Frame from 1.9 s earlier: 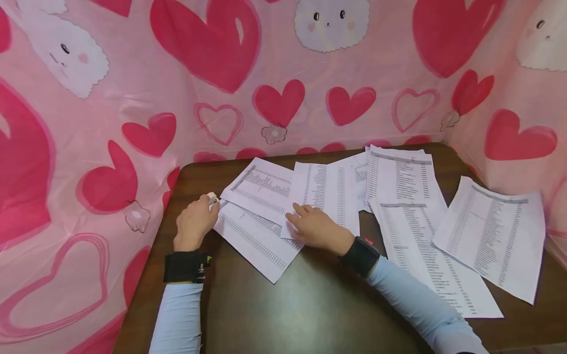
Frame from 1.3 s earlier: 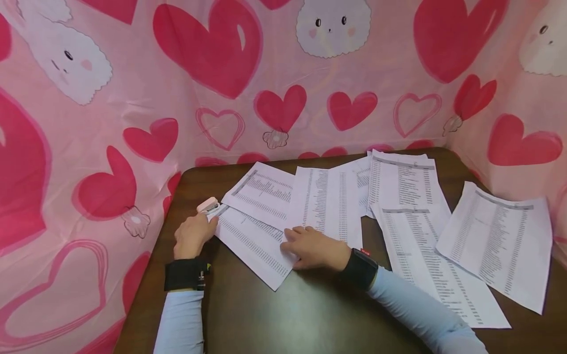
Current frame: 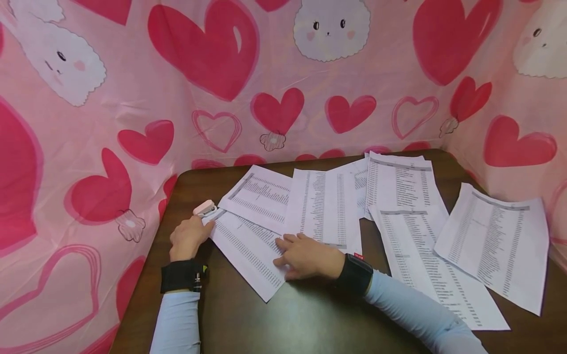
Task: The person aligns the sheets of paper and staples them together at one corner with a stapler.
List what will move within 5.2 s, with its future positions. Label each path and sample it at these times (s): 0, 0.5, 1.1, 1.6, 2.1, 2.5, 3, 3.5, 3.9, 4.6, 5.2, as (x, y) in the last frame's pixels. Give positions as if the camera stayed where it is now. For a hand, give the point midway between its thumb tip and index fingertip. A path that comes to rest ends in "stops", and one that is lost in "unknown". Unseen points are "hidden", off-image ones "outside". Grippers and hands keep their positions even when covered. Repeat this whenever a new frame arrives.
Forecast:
printed paper sheet: (253, 252) (251, 254) (248, 254) (239, 253) (224, 255) (225, 249) (234, 248) (244, 242) (264, 249) (291, 267) (302, 281)
left hand: (199, 228) (199, 225) (195, 212) (183, 203) (168, 204) (169, 202) (177, 199) (189, 190) (206, 190) (240, 205) (252, 219)
right hand: (274, 275) (272, 279) (267, 270) (259, 236) (250, 215) (247, 203) (255, 207) (270, 202) (288, 205) (319, 226) (329, 242)

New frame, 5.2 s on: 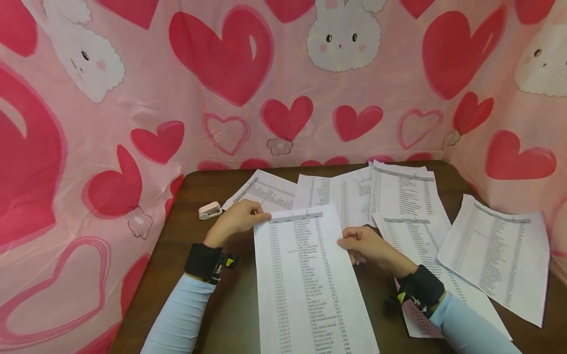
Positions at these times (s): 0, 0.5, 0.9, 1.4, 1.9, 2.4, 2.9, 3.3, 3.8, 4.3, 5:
printed paper sheet: (309, 284) (313, 291) (313, 295) (313, 299) stops
left hand: (260, 221) (267, 230) (268, 234) (270, 237) (267, 236) (258, 229) (250, 229) (239, 225) (235, 220) stops
right hand: (335, 246) (341, 257) (341, 262) (341, 264) (343, 266) (336, 244) (315, 221) (300, 208) (290, 191) (286, 179) (284, 175)

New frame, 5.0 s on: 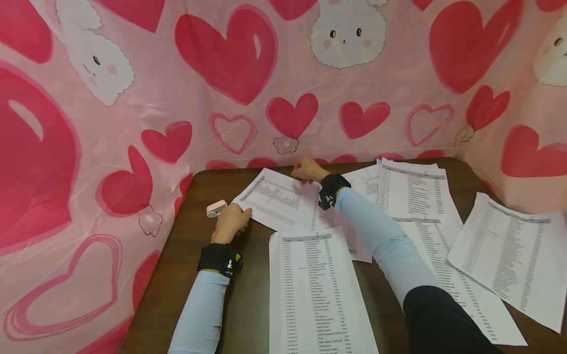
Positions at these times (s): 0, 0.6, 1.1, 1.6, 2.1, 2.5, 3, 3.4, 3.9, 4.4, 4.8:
printed paper sheet: (276, 201) (277, 202) (275, 202) (273, 195) (270, 184) (266, 173) (256, 157) (248, 151) (248, 150) (265, 156) (278, 169)
left hand: (243, 218) (243, 218) (244, 215) (243, 211) (235, 193) (227, 180) (215, 161) (201, 149) (197, 146) (212, 154) (223, 161)
right hand: (290, 174) (290, 178) (291, 180) (287, 172) (285, 159) (281, 148) (283, 138) (283, 135) (292, 136) (309, 144) (323, 155)

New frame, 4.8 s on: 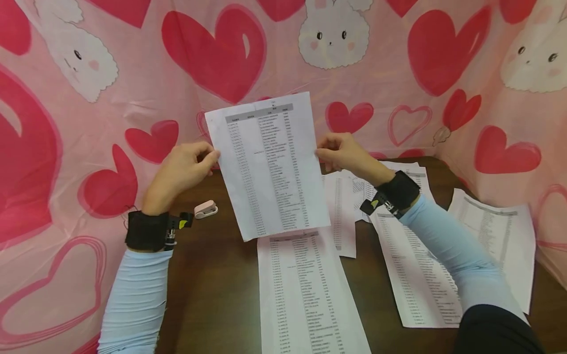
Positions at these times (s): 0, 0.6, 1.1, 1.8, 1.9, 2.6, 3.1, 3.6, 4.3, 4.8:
printed paper sheet: (269, 166) (285, 196) (294, 212) (301, 238) (301, 240) (304, 264) (307, 279) (310, 286) (310, 292) (310, 297)
left hand: (213, 158) (228, 179) (234, 195) (242, 214) (242, 216) (246, 238) (250, 253) (253, 261) (254, 267) (253, 270)
right hand: (311, 153) (322, 177) (330, 190) (335, 214) (335, 215) (337, 239) (339, 254) (341, 262) (340, 267) (340, 271)

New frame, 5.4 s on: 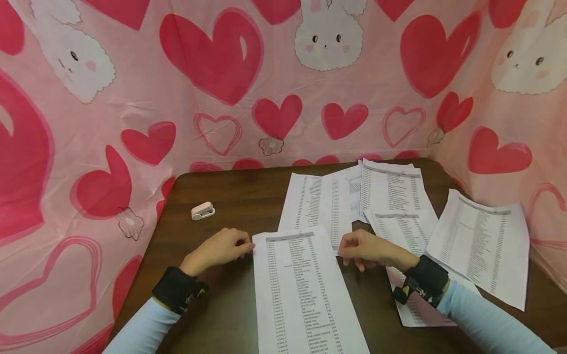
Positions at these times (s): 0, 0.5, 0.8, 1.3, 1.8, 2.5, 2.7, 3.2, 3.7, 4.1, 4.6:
printed paper sheet: (317, 209) (317, 209) (317, 209) (317, 209) (317, 209) (317, 209) (317, 209) (317, 209) (319, 209) (323, 203) (321, 188)
left hand: (247, 253) (252, 234) (257, 222) (267, 209) (271, 204) (271, 206) (272, 205) (277, 209) (282, 210) (287, 206) (283, 187)
right hand: (338, 259) (335, 243) (337, 228) (341, 206) (349, 198) (350, 200) (349, 200) (346, 200) (346, 197) (349, 187) (352, 178)

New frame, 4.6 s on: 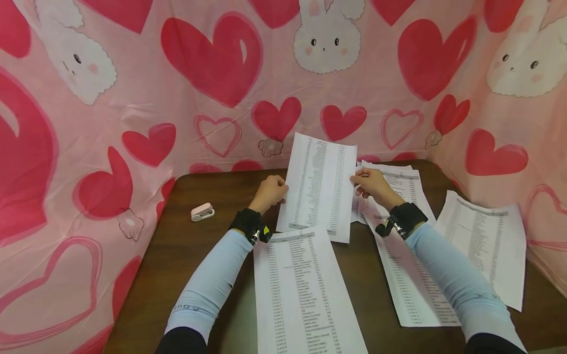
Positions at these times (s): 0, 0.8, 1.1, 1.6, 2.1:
printed paper sheet: (318, 188) (317, 167) (314, 161) (313, 152) (307, 161)
left hand: (282, 188) (279, 166) (279, 156) (273, 145) (273, 145)
right hand: (350, 179) (348, 175) (347, 174) (342, 176) (325, 151)

